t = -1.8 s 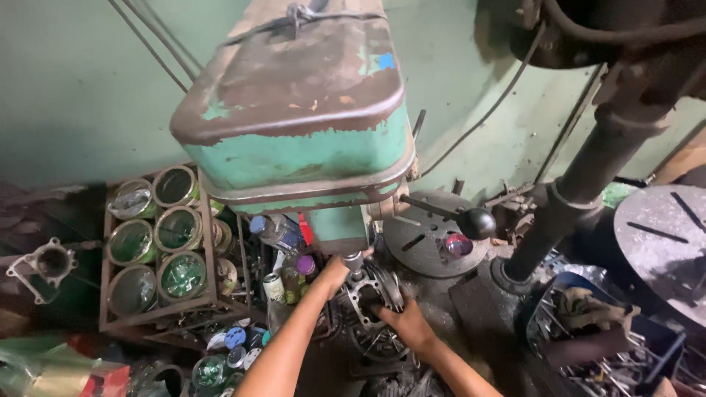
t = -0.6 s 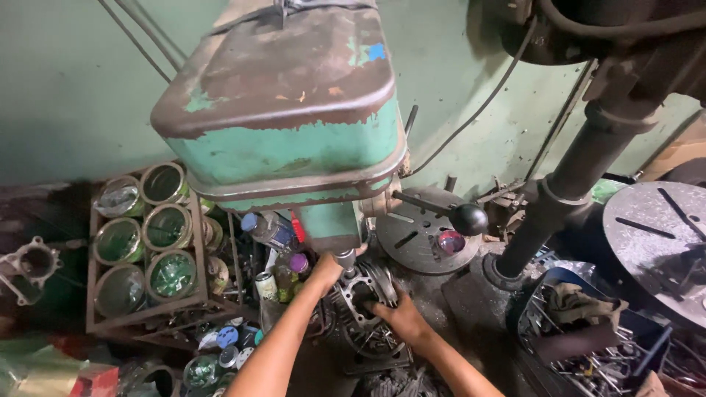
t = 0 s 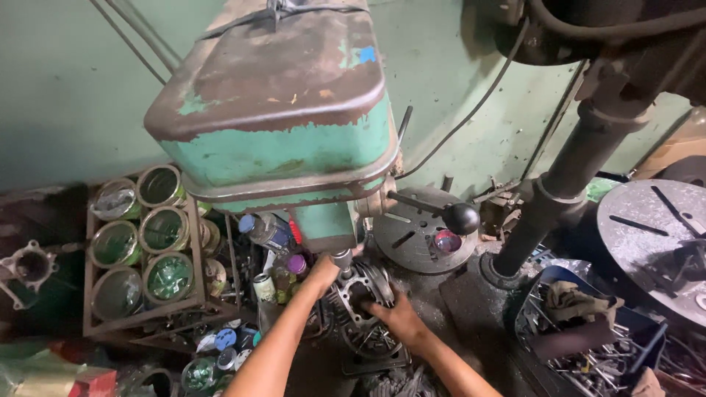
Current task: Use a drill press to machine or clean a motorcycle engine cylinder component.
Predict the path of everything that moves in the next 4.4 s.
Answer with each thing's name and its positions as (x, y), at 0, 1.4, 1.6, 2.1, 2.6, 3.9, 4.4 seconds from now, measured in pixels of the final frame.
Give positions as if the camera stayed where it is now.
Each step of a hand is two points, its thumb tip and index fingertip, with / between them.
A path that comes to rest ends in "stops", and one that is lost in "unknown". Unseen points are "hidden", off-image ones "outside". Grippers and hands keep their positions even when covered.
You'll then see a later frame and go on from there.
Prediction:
left hand: (359, 249)/(354, 248) (361, 251)/(355, 248) (360, 249)/(356, 245) (359, 248)/(351, 241) (359, 247)/(353, 246) (356, 247)/(346, 243) (356, 246)/(341, 240)

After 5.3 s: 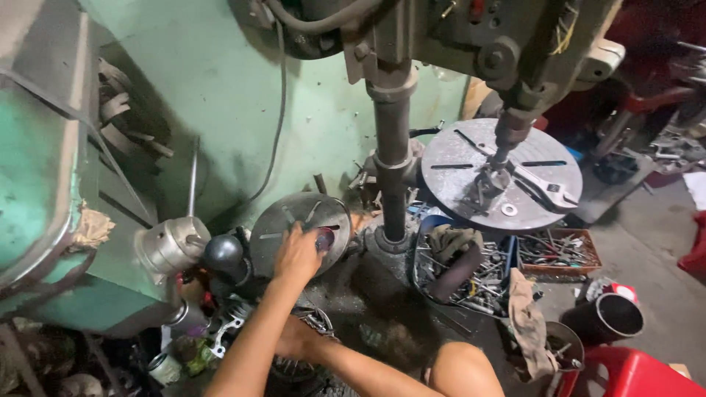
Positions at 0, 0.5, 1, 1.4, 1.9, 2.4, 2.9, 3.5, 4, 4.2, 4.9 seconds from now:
finned metal motorcycle cylinder head: (243, 329) (242, 322) (237, 327) (234, 333) (230, 334) (227, 334) (223, 335) (231, 333) (225, 334) stops
left hand: (323, 256)/(316, 235) (329, 238)/(315, 234) (324, 243)/(312, 235) (282, 286)/(285, 272) (189, 349)/(210, 336) (188, 349)/(211, 332) (184, 288)/(199, 289) (218, 279)/(220, 284) (211, 279)/(206, 277) stops
right hand: (254, 343)/(250, 321) (259, 365)/(256, 347) (261, 353)/(261, 335) (252, 336)/(248, 317) (232, 344)/(238, 319) (226, 347)/(238, 322) (227, 344)/(239, 316) (234, 341)/(253, 311) stops

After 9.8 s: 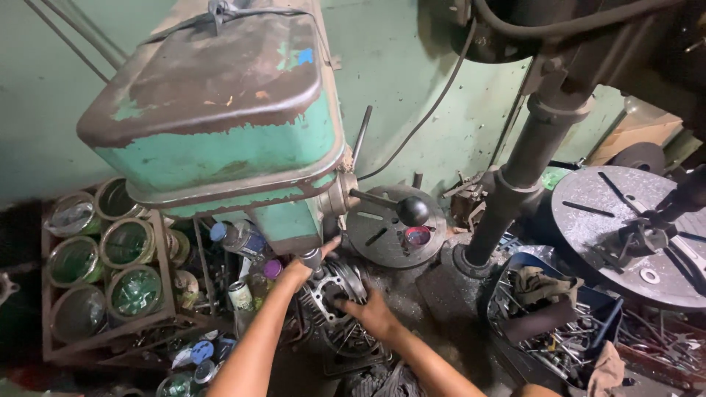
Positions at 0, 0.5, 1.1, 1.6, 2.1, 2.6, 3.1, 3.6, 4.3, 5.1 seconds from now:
finned metal motorcycle cylinder head: (332, 292) (332, 294) (335, 294) (337, 295) (334, 294) (333, 299) (341, 300) (327, 286) (336, 283) (355, 283)
left hand: (337, 241)/(325, 240) (336, 241)/(324, 241) (337, 248)/(326, 248) (328, 249)/(318, 245) (326, 253)/(322, 251) (328, 258)/(322, 260) (340, 307)/(331, 296) (437, 241)/(417, 232) (431, 238)/(419, 230) (371, 287)/(374, 267)
right hand: (338, 304)/(347, 281) (338, 307)/(350, 286) (342, 303)/(365, 283) (340, 302)/(360, 282) (336, 301)/(341, 286) (338, 308)/(347, 286) (342, 310)/(344, 296) (349, 305)/(351, 284) (343, 307)/(351, 296) (348, 294)/(359, 276)

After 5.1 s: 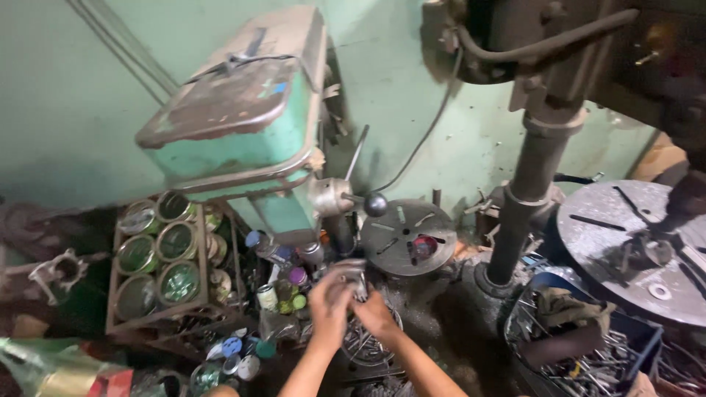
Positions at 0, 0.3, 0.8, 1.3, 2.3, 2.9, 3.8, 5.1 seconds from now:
finned metal motorcycle cylinder head: (353, 289) (338, 293) (334, 292) (334, 291) (337, 292) stops
left hand: (354, 287)/(358, 269) (299, 296)/(300, 288) (301, 293)/(320, 286) (293, 258)/(305, 260) (342, 251)/(345, 255) (340, 250)/(344, 252) (341, 255)/(336, 258) (341, 252)/(335, 250)

